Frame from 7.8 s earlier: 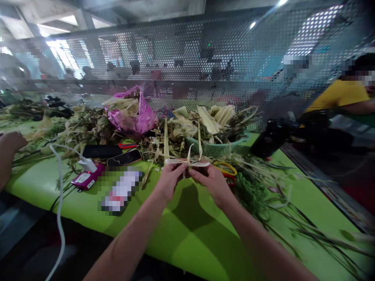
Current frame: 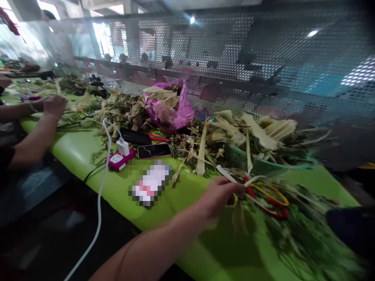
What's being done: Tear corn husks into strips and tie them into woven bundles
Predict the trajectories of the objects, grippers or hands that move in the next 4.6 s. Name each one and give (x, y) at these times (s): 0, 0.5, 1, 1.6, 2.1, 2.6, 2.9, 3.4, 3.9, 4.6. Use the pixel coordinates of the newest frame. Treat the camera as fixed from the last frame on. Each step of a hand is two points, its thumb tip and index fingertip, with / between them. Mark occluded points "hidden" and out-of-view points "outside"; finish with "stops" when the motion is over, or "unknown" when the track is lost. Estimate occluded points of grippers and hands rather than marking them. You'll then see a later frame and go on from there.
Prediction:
knotted corn husk strips: (243, 187) (250, 194) (250, 198) (252, 200) (245, 190) (243, 185) (250, 190) (252, 197) (250, 194) (251, 192)
black water bottle: hidden hidden (352, 185) (346, 175) (336, 174) (327, 174) stops
left hand: (246, 188)/(245, 191) (252, 192)/(253, 195) (253, 193)/(255, 201) (253, 193)/(253, 200) (250, 189)/(249, 194) (247, 184)/(246, 187) (255, 188)/(251, 191) (259, 194)/(251, 196) (256, 193)/(250, 192) (254, 192)/(248, 189)

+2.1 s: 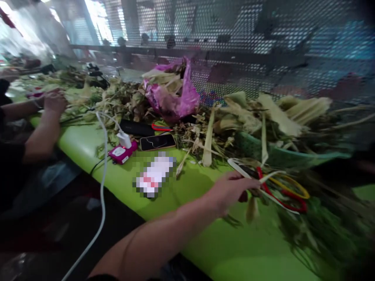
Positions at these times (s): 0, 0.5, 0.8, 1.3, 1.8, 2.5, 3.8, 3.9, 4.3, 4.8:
knotted corn husk strips: (257, 183) (255, 177) (262, 183) (264, 190) (262, 188) (263, 186) (278, 195) (274, 193) (266, 190) (277, 199)
black water bottle: (374, 162) (362, 161) stops
left hand: (262, 182)/(261, 188) (259, 176)/(257, 179) (268, 182)/(263, 184) (273, 188)/(264, 189) (270, 187)/(262, 185) (268, 186)/(260, 182) (292, 202)/(277, 194) (286, 200)/(271, 191) (268, 191)/(262, 191) (291, 212)/(287, 208)

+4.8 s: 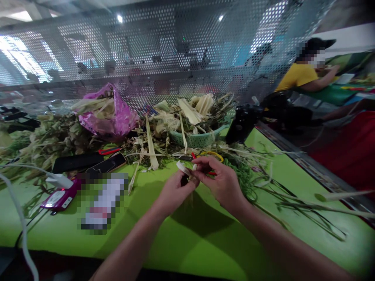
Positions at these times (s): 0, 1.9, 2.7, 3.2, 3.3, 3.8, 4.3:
knotted corn husk strips: (191, 173) (192, 175) (189, 182) (190, 178) stops
left hand: (198, 178)/(199, 177) (194, 181)/(195, 188) (188, 171)/(195, 181) (190, 172)/(188, 177) (190, 176)/(190, 176) (189, 176)/(188, 174) (191, 175)/(187, 174)
right hand: (195, 171)/(193, 163) (190, 177)/(192, 169) (195, 176)/(194, 178) (193, 173)/(193, 174) (195, 172)/(194, 173) stops

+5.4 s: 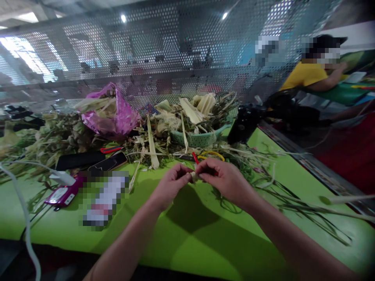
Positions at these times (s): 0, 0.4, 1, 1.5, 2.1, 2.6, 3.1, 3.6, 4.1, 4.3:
knotted corn husk strips: (193, 176) (193, 175) (192, 175) (191, 173) (190, 171) (193, 168) (191, 169) (190, 172) (193, 172) (188, 166)
left hand: (193, 174)/(192, 174) (198, 177)/(195, 176) (198, 177)/(193, 176) (192, 174)/(191, 172) (193, 172)/(193, 172) (191, 171)/(188, 169) (187, 170)/(185, 171) (192, 173)/(194, 179) (192, 173)/(192, 181) (189, 167)/(188, 174)
right hand: (201, 174)/(197, 174) (201, 174)/(198, 172) (201, 174)/(197, 172) (199, 170)/(197, 167) (196, 168)/(196, 165) (190, 170)/(193, 166) (194, 165)/(196, 167) (196, 168)/(191, 166) (202, 160)/(202, 165) (197, 163)/(197, 170)

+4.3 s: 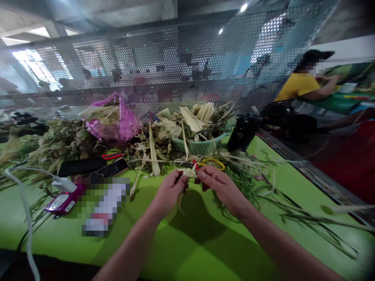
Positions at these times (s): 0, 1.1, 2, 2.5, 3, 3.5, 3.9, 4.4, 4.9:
knotted corn husk strips: (189, 173) (191, 179) (201, 192) (191, 177) (194, 178) (193, 176) (190, 179) stops
left hand: (190, 175)/(189, 181) (193, 180)/(194, 188) (202, 195)/(202, 202) (192, 178)/(187, 180) (192, 183)/(193, 183) (191, 180)/(192, 178) (196, 183)/(194, 184) (194, 182)/(192, 182) (189, 176)/(190, 180)
right hand: (198, 171)/(198, 178) (198, 173)/(198, 177) (196, 174)/(199, 177) (193, 176)/(197, 184) (189, 180)/(192, 177) (195, 172)/(193, 177) (197, 172)/(196, 177) (198, 170)/(198, 178) (192, 182)/(195, 188)

